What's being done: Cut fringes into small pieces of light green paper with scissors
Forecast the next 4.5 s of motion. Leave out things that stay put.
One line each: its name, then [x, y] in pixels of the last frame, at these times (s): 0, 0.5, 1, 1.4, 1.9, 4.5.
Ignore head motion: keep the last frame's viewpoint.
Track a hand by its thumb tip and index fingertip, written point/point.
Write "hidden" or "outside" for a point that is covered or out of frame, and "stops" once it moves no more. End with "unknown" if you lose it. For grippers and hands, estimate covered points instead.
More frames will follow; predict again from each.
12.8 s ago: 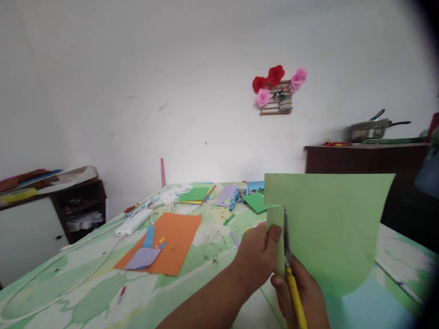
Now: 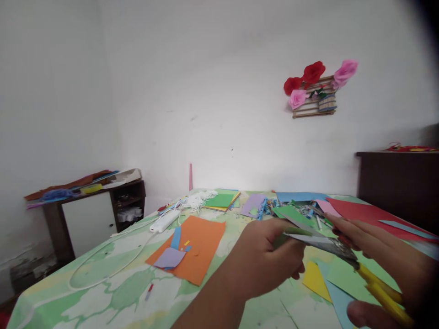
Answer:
yellow-handled scissors: [357, 264] [351, 256] [345, 249] [342, 243] [341, 245] [331, 235]
small light green paper piece: [292, 224] [260, 221] [278, 231] [279, 232] [290, 243] [287, 242]
left hand: [294, 246]/[302, 260] [260, 198]/[264, 200] [271, 207]/[279, 204] [277, 215]/[286, 209] [289, 213]/[301, 226] [304, 225]/[291, 226]

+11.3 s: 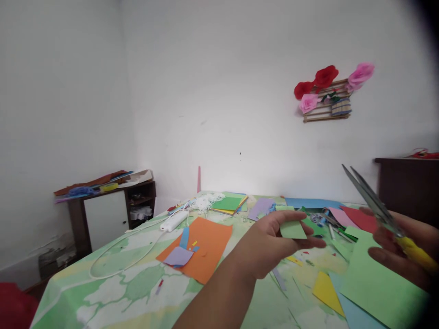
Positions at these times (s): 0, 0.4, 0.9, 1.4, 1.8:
yellow-handled scissors: hidden hidden hidden [362, 251] [356, 260]
small light green paper piece: [292, 229] [286, 217] [289, 226] [292, 236] [286, 221]
left hand: [312, 246]/[309, 219] [301, 240]/[314, 230] [291, 239]/[297, 235] [308, 234]/[298, 238] [301, 221]/[303, 242]

